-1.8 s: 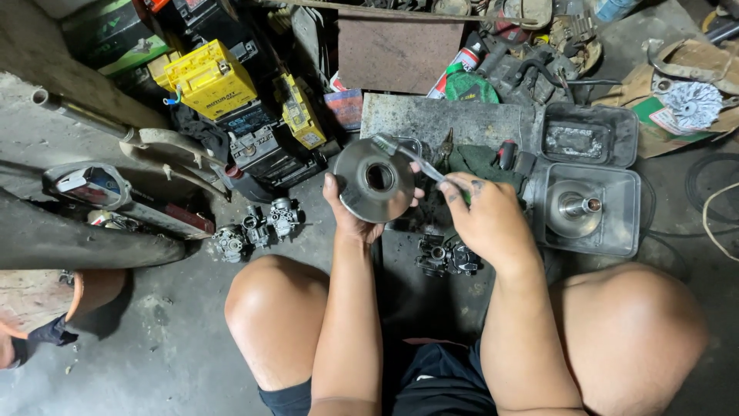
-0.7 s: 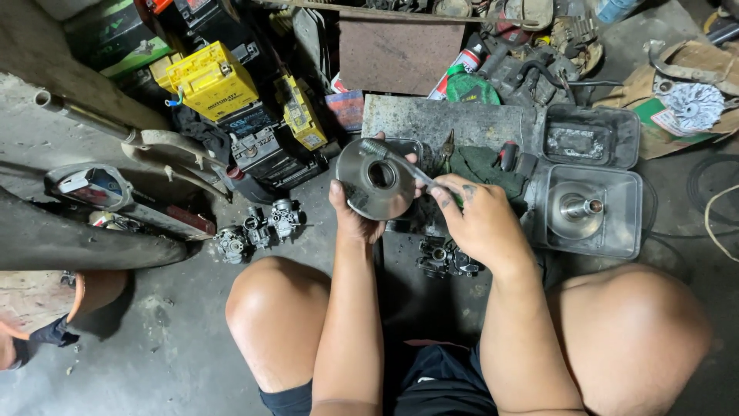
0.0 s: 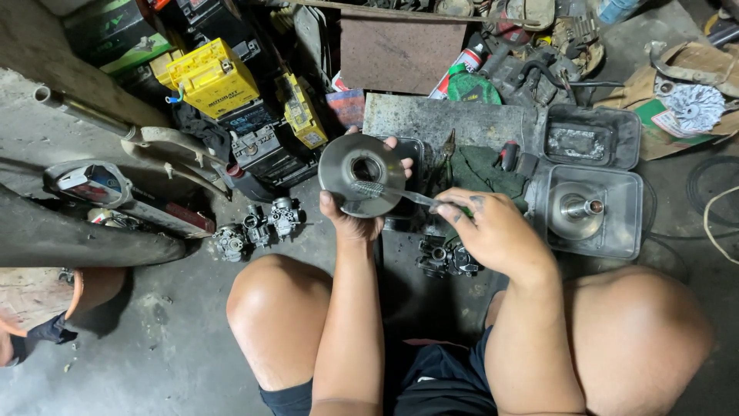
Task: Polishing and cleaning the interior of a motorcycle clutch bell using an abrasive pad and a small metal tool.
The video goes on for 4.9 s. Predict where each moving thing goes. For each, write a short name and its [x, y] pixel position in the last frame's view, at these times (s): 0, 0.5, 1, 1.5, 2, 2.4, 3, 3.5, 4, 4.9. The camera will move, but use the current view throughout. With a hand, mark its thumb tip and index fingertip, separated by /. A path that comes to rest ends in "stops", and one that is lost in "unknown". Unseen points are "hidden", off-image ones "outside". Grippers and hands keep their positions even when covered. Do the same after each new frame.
green-handled toothbrush: [411, 196] [422, 193] [421, 180] [423, 167] [430, 169] [416, 187] [420, 180] [418, 176] [437, 166] [429, 181]
left hand: [318, 188]/[361, 132] [311, 197]/[351, 129] [316, 200]/[359, 130] [319, 200]/[358, 128] [315, 196]/[353, 128] [295, 195]/[346, 128] [304, 192]/[365, 131] [312, 190]/[373, 134] [312, 186]/[375, 134] [313, 179]/[383, 137]
right hand: [444, 204]/[435, 201] [459, 202]/[449, 199] [457, 194]/[448, 188] [453, 189]/[450, 183] [458, 192]/[453, 185] [452, 200]/[443, 195] [454, 195]/[445, 189] [448, 194]/[441, 188] [461, 186]/[457, 177] [457, 194]/[449, 189]

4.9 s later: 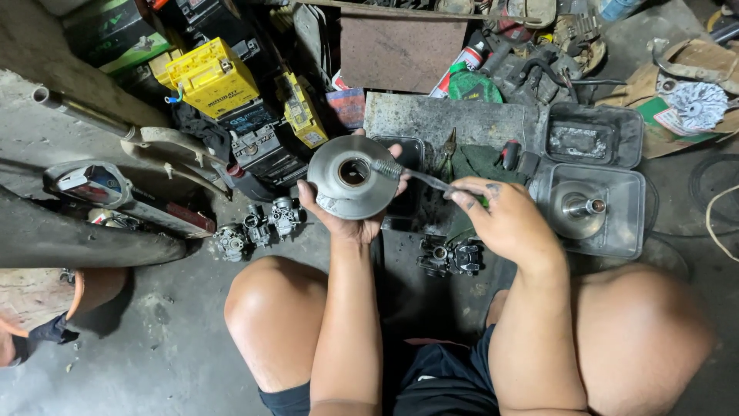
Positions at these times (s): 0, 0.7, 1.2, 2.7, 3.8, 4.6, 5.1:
round metal pulley disc: [353, 177] [357, 180] [372, 186] [381, 174] [399, 184] [396, 185] [389, 181]
green-handled toothbrush: [430, 180] [435, 182] [435, 170] [425, 169] [439, 166] [426, 183] [422, 184]
left hand: [312, 179]/[383, 136] [311, 175]/[384, 140] [318, 173]/[391, 141] [372, 197]/[364, 127] [403, 218]/[389, 145] [406, 231]/[397, 136] [383, 225]/[383, 131]
right hand: [458, 193]/[450, 188] [464, 196]/[457, 191] [464, 188]/[457, 181] [452, 195]/[445, 188] [460, 182]/[457, 174] [457, 197]/[446, 195] [456, 199]/[441, 197]

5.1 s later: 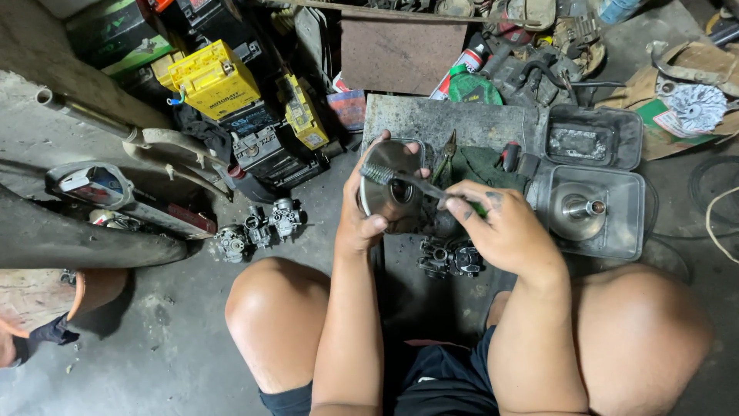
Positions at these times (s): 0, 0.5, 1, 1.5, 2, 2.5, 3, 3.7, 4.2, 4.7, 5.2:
round metal pulley disc: [390, 183] [383, 186] [385, 186] [383, 184] [376, 181] [365, 177] [357, 174] [424, 189] [428, 186] [405, 188] [350, 169]
green-handled toothbrush: [423, 186] [425, 180] [434, 167] [426, 174] [427, 176] [431, 182] [431, 190] [469, 145] [485, 141] [477, 152] [443, 175]
left hand: [384, 227]/[384, 133] [364, 219]/[375, 128] [366, 220]/[379, 132] [362, 214]/[371, 129] [353, 212]/[363, 128] [360, 208]/[358, 123] [368, 210]/[356, 124] [445, 241]/[417, 143] [401, 232]/[415, 132] [392, 207]/[408, 138] [335, 179]/[318, 131]
right hand: [457, 201]/[442, 199] [453, 197]/[440, 195] [461, 196]/[453, 193] [452, 198]/[447, 193] [453, 203]/[445, 199] [462, 205]/[455, 199] [465, 209]/[454, 204] [432, 201]/[450, 191] [421, 223]/[460, 176] [400, 240]/[447, 164] [459, 189]/[456, 187]

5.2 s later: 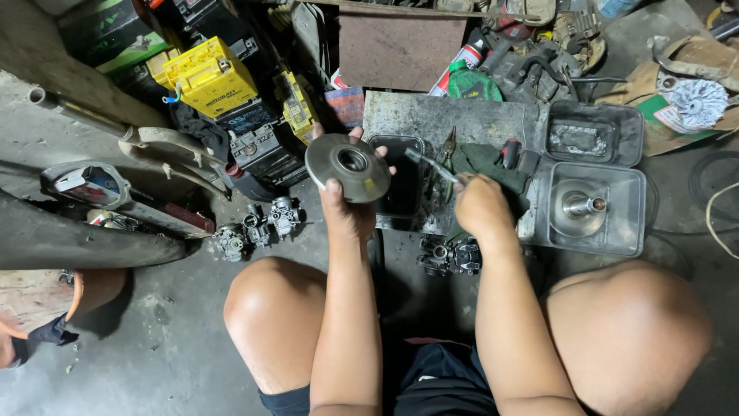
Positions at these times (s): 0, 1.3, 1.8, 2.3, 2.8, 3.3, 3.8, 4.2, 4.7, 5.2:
round metal pulley disc: [348, 168] [338, 165] [342, 170] [351, 175] [369, 180] [374, 185] [386, 188] [399, 187] [380, 183] [375, 181]
green-handled toothbrush: [442, 172] [412, 188] [416, 191] [424, 202] [434, 182] [434, 175] [443, 164] [438, 162] [438, 166] [440, 172]
left hand: [333, 178]/[315, 129] [312, 183]/[303, 139] [302, 188]/[311, 132] [295, 176]/[341, 122] [311, 172]/[373, 128] [320, 176]/[386, 133] [338, 185]/[394, 135] [386, 206]/[398, 142] [347, 207]/[373, 125] [334, 201]/[361, 123]
right hand: [458, 187]/[455, 185] [442, 192]/[432, 202] [440, 195]/[434, 201] [446, 205]/[442, 209] [460, 187]/[452, 196] [458, 184]/[453, 191] [463, 180]/[464, 180] [458, 181]/[456, 185] [460, 184]/[459, 188] [464, 188]/[463, 192]

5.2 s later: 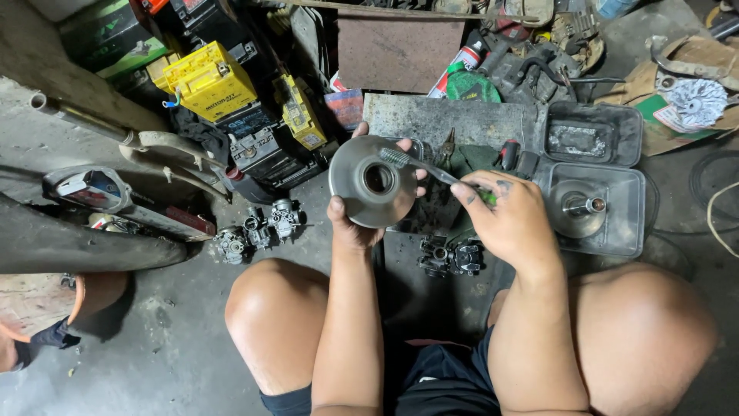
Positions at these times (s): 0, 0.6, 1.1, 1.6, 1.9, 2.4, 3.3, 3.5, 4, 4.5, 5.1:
round metal pulley disc: [373, 181] [365, 179] [358, 174] [355, 176] [354, 174] [357, 178] [362, 186] [367, 191] [382, 193] [388, 188] [390, 180]
green-handled toothbrush: [438, 172] [442, 192] [438, 184] [440, 180] [421, 206] [430, 200] [440, 185] [445, 176] [440, 172] [423, 178] [420, 172]
left hand: [332, 202]/[359, 124] [321, 200]/[351, 126] [316, 197]/[353, 123] [310, 199]/[354, 126] [308, 196]/[355, 125] unknown
right hand: [461, 189]/[461, 192] [468, 200]/[462, 201] [466, 197]/[460, 204] [466, 193]/[459, 199] [447, 212]/[440, 217] [458, 208]/[450, 211] [466, 197]/[462, 196] [469, 191]/[467, 190] [462, 191]/[462, 193] [447, 195]/[446, 198] [444, 192]/[442, 193]

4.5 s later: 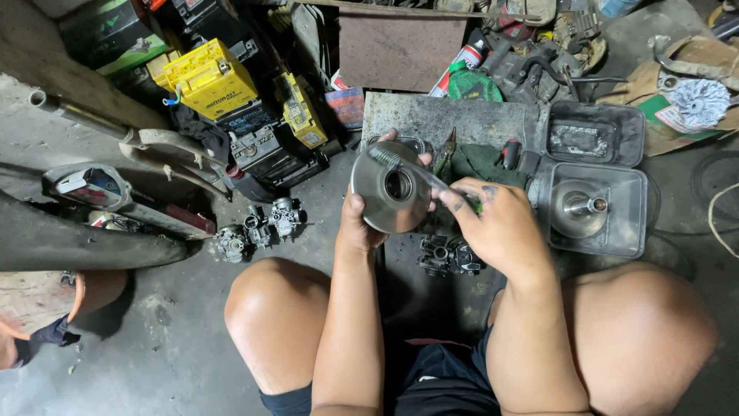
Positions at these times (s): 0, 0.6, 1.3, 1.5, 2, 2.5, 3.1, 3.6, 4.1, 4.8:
round metal pulley disc: [390, 187] [393, 179] [388, 175] [389, 176] [386, 180] [397, 188] [380, 179] [358, 170] [360, 176] [373, 188]
green-handled toothbrush: [426, 177] [423, 171] [432, 166] [412, 187] [422, 213] [420, 206] [418, 211] [418, 208] [440, 179] [450, 176]
left hand: [354, 199]/[390, 132] [392, 214]/[376, 124] [384, 212]/[365, 122] [369, 217]/[371, 123] [331, 226]/[378, 123] [331, 218]/[401, 130] [328, 216]/[394, 131] [324, 210]/[390, 127] [315, 208]/[379, 126] [316, 209]/[376, 130]
right hand: [450, 194]/[449, 198] [447, 192]/[444, 193] [453, 184]/[448, 196] [440, 203]/[437, 206] [448, 217]/[446, 218] [436, 207]/[436, 209] [443, 216]/[441, 219] [445, 216]/[439, 222] [463, 197]/[461, 198] [473, 194]/[469, 191]

